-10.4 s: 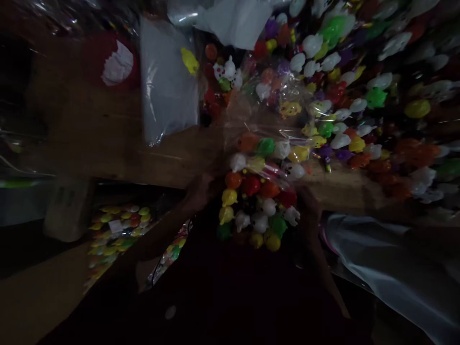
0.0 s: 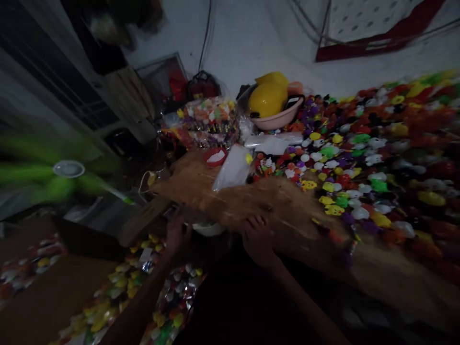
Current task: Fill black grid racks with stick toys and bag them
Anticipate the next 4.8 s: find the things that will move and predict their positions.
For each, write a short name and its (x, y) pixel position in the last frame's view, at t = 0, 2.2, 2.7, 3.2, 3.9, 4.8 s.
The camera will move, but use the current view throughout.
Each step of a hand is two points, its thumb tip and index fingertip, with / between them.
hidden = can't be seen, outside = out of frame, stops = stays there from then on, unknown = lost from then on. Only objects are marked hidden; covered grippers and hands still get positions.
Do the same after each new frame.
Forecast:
clear plastic bag: hidden hidden hidden (235, 165) (231, 172) (250, 178)
right hand: (244, 226)/(239, 223) (296, 245)/(292, 232) (334, 230)/(348, 222) (338, 222)/(338, 216) (329, 195)/(326, 194) unknown

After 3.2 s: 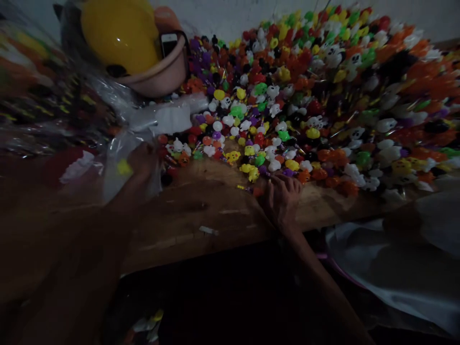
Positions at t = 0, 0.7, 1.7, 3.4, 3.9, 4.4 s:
clear plastic bag: (131, 161) (132, 174) (159, 175) stops
left hand: (158, 145)/(154, 148) (155, 145)/(151, 147) (240, 187)/(243, 179) (265, 186)/(265, 167) unknown
right hand: (270, 184)/(269, 176) (256, 156)/(253, 157) unknown

